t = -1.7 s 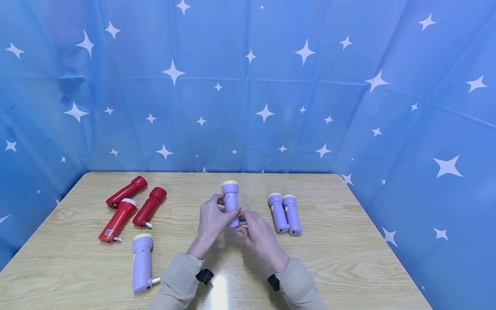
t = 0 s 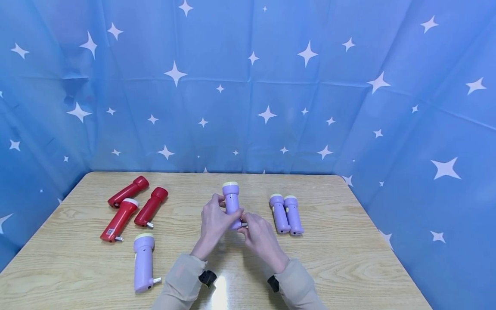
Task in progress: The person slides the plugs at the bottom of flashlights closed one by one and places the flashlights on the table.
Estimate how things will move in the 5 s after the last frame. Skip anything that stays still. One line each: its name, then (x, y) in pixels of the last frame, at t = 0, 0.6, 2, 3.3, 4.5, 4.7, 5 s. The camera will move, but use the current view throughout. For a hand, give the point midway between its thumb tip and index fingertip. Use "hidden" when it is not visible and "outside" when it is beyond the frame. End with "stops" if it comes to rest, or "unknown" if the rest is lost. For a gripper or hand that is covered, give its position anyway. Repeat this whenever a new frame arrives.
purple flashlight: (232, 204) (232, 204) (234, 206) (235, 206) (244, 204) (250, 208) (259, 212)
left hand: (240, 206) (240, 206) (242, 207) (242, 207) (251, 203) (258, 208) (267, 212)
right hand: (245, 226) (245, 227) (246, 227) (245, 228) (285, 210) (288, 211) (288, 213)

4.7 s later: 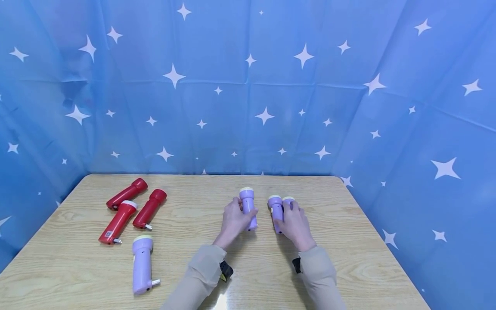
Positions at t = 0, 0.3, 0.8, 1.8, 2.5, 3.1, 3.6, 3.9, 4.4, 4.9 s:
purple flashlight: (249, 208) (257, 212) (263, 214) stops
left hand: (257, 209) (265, 213) (272, 214) (266, 213) (257, 217) (216, 222) (167, 232) (154, 256) (153, 262) (153, 262)

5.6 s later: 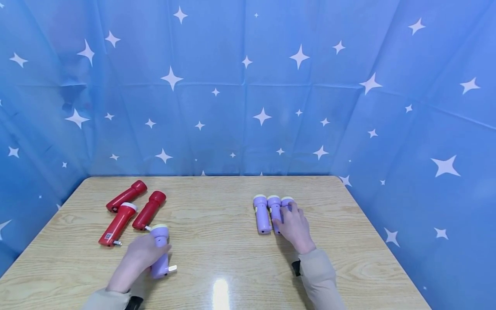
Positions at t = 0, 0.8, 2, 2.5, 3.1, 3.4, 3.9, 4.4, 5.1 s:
purple flashlight: (160, 251) (171, 239) (181, 227) (188, 223) (196, 220) (202, 218) (206, 217) stops
left hand: (168, 250) (177, 239) (187, 224) (193, 221) (203, 218) (208, 215) (212, 214) stops
right hand: (284, 215) (278, 213) (264, 212) (254, 215) (241, 220) (236, 224) (227, 230) stops

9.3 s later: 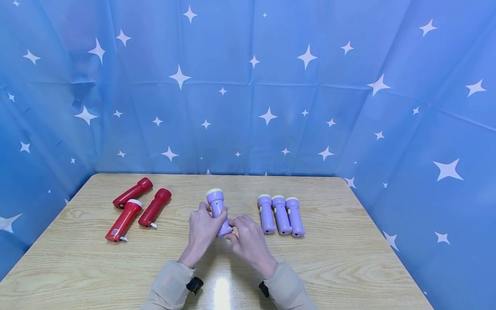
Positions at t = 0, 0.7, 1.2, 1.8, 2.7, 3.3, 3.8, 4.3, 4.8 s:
purple flashlight: (219, 213) (220, 212) (221, 212) (225, 215) (250, 215) stops
left hand: (226, 212) (226, 211) (228, 211) (232, 213) (254, 209) (259, 212) (258, 215) (245, 208) (201, 195)
right hand: (232, 231) (231, 231) (232, 230) (242, 225) (272, 212) (272, 213) (271, 213) (263, 213) (262, 215)

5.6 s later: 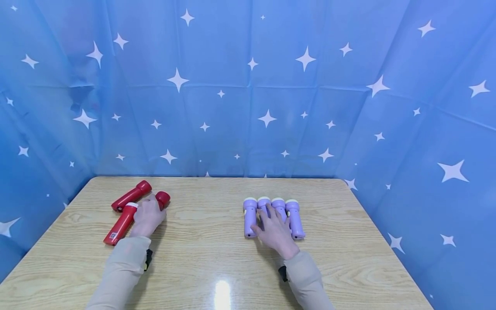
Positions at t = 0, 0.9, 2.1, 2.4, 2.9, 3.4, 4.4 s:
red flashlight: (154, 211) (155, 211) (176, 207) (185, 207) (200, 208) (211, 209) (222, 211)
left hand: (163, 208) (161, 213) (182, 205) (191, 203) (206, 205) (217, 206) (228, 207)
right hand: (262, 219) (262, 218) (260, 218) (258, 218) (253, 217) (245, 220) (236, 225)

